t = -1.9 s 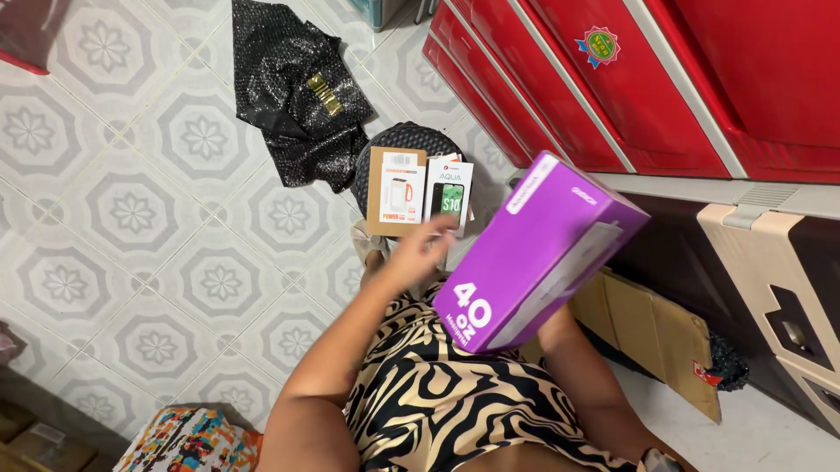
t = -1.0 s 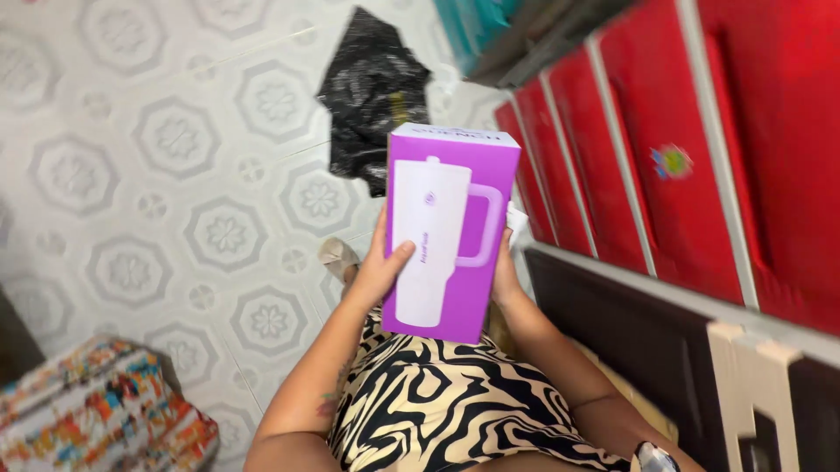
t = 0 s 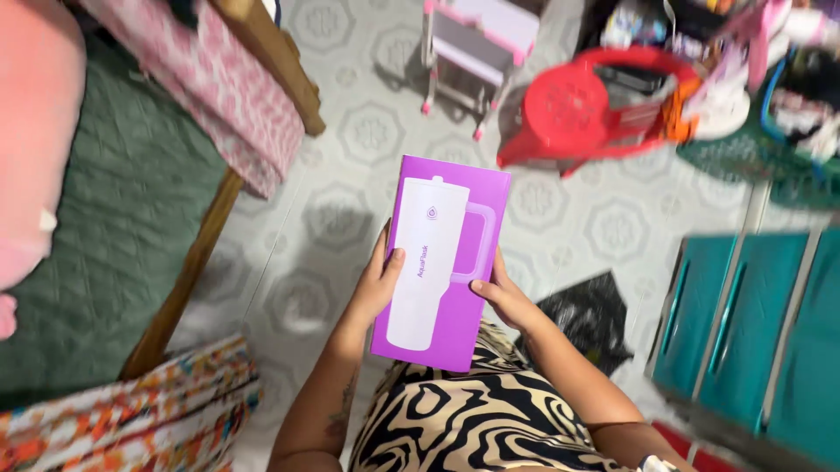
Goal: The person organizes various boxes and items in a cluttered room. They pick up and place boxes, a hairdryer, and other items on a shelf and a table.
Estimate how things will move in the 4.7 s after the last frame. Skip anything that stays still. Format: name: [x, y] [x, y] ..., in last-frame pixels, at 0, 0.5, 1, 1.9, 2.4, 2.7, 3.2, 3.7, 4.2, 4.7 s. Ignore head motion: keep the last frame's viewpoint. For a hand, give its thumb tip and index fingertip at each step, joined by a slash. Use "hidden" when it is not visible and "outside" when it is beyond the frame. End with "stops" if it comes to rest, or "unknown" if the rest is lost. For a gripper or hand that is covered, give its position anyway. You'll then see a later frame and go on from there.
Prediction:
purple AquaFlask tumbler box: [438, 264] outside outside outside outside outside outside outside outside outside
left hand: [401, 248]/[394, 219] outside outside outside outside outside outside outside outside outside
right hand: [472, 284]/[484, 235] outside outside outside outside outside outside outside outside outside

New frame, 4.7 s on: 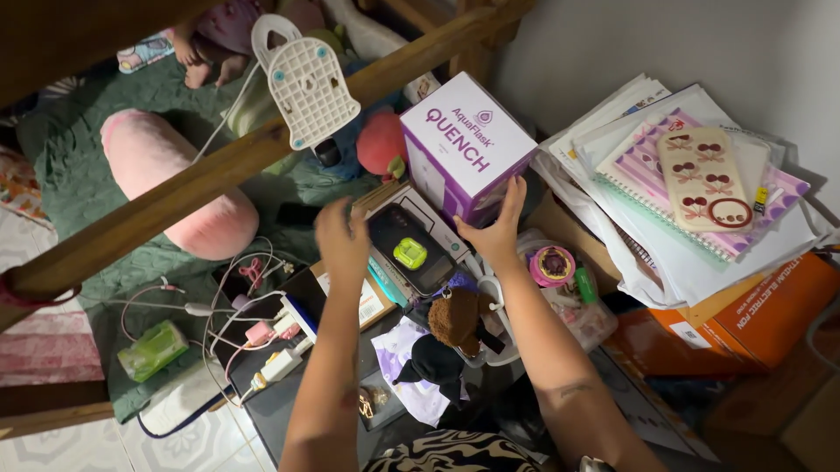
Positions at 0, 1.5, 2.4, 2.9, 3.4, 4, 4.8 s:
purple AquaFlask tumbler box: [465, 147] [459, 173] hidden hidden hidden hidden hidden
stack of boxes with teal bracket box and black case: [409, 249] [402, 240] [331, 299] hidden hidden hidden hidden
left hand: [358, 217]/[347, 205] [377, 261]/[377, 254] outside outside outside outside outside
right hand: [457, 220]/[515, 179] [453, 219]/[477, 179] outside outside outside outside outside

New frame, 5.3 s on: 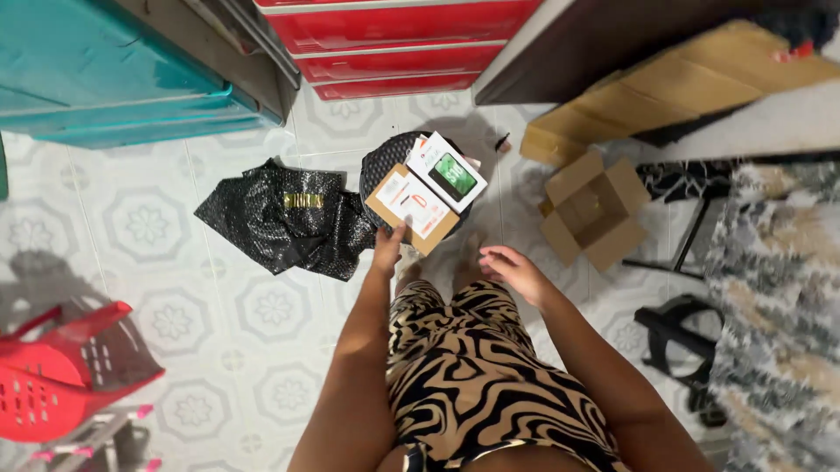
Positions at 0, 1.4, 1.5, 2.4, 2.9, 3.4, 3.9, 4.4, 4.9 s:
brown power bank box: [412, 208] [535, 195] [537, 195] [532, 216] [520, 218] [367, 392] outside outside outside
yellow and white power bank box: hidden [411, 204] [411, 204] [410, 207] [364, 232] outside outside outside outside
left hand: [402, 225]/[386, 227] [426, 223]/[403, 240] [432, 215]/[403, 233] [413, 229]/[397, 222] [381, 268]/[376, 254] outside outside outside outside
right hand: [492, 257]/[483, 253] [551, 177]/[533, 187] [555, 176]/[541, 183] [546, 198]/[537, 201] [533, 199]/[524, 205] [369, 363]/[358, 347] outside outside outside

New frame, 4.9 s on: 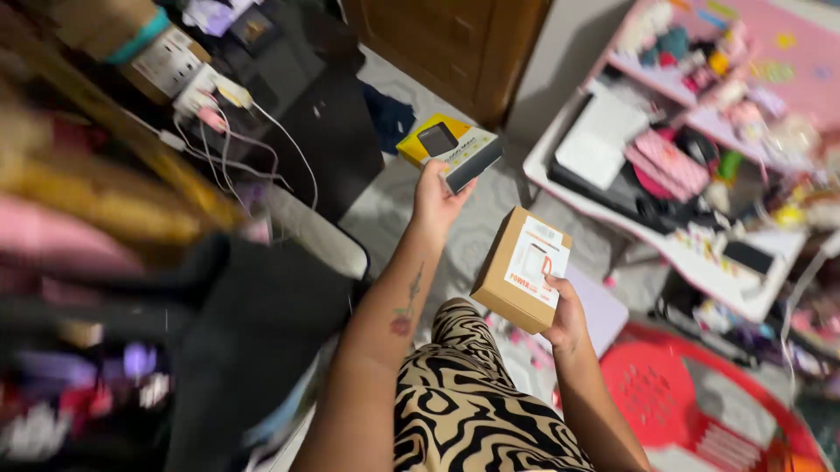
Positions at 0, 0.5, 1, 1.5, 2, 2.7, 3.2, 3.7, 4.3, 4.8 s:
brown power bank box: [524, 269] [450, 62] outside [144, 29] [149, 44] [155, 49] [175, 64] stops
yellow and white power bank box: [450, 151] [309, 13] [201, 29] [159, 29] [111, 19] [96, 22] [125, 12] [132, 28] stops
left hand: [442, 163]/[450, 154] [318, 48]/[319, 43] [236, 79]/[230, 82] [208, 71]/[204, 86] [163, 60]/[158, 78] [148, 58]/[144, 74] [170, 41]/[181, 50] [131, 72]/[134, 89] [141, 98]/[160, 115] [136, 93]/[153, 109]
right hand: [552, 281]/[530, 269] [469, 58]/[459, 74] [272, 3]/[260, 6] [138, 24]/[132, 40] [181, 26]/[195, 31] [179, 41]/[194, 40] [164, 15]/[169, 10] [184, 42]/[186, 30] [175, 22]/[199, 41] [171, 22]/[196, 38]

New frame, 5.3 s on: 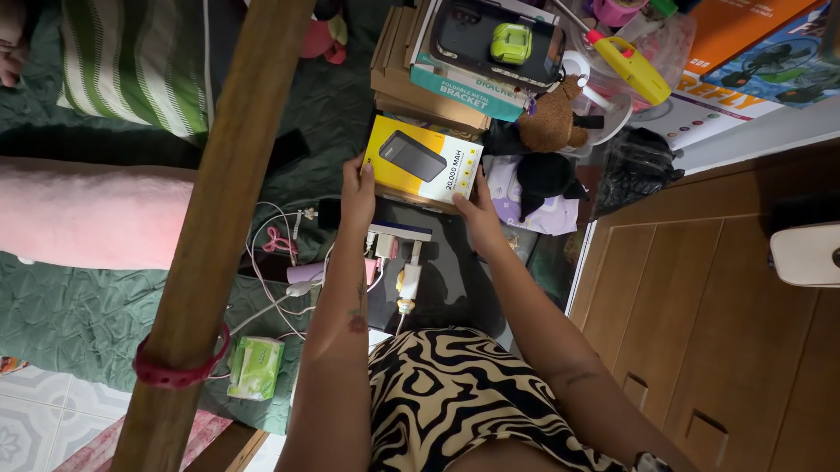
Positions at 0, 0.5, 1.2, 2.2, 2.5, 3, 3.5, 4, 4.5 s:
yellow and white power bank box: [423, 161] [425, 163] [424, 193] hidden hidden hidden hidden hidden hidden
left hand: [367, 161]/[365, 156] [371, 163]/[367, 155] outside/[342, 452] outside outside outside outside outside outside
right hand: [456, 196]/[474, 168] [456, 195]/[477, 167] [455, 383]/[435, 365] outside outside outside outside outside outside

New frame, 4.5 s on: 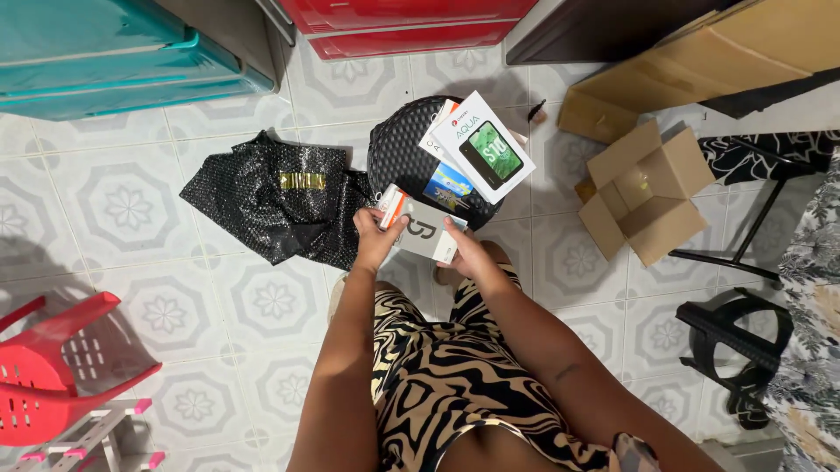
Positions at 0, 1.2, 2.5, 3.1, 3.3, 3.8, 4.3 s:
bunch of gray, white and orange phone boxes: [420, 227] [585, 198] [483, 133] [500, 114] [496, 115] [508, 107] [496, 129]
white Aqua S10 phone box: [486, 147] [486, 147] [415, 204] [430, 185] [445, 168] [458, 161] [466, 158]
white Oppo phone box: [442, 135] [442, 135] [457, 158] [461, 151] [458, 152] [451, 154] [444, 157]
small blue packet: [449, 187] [447, 196] [441, 202] stops
left hand: [405, 219]/[378, 212] [451, 208]/[436, 202] [431, 228]/[430, 217] [442, 209]/[445, 200] [454, 192]/[452, 188] [467, 187]/[458, 187] [476, 179]/[466, 182]
right hand: [448, 219]/[441, 222] [612, 189]/[577, 190] [492, 121]/[474, 109] [515, 95]/[496, 104] [507, 101]/[492, 107] [519, 84]/[496, 93] [504, 111]/[482, 106]

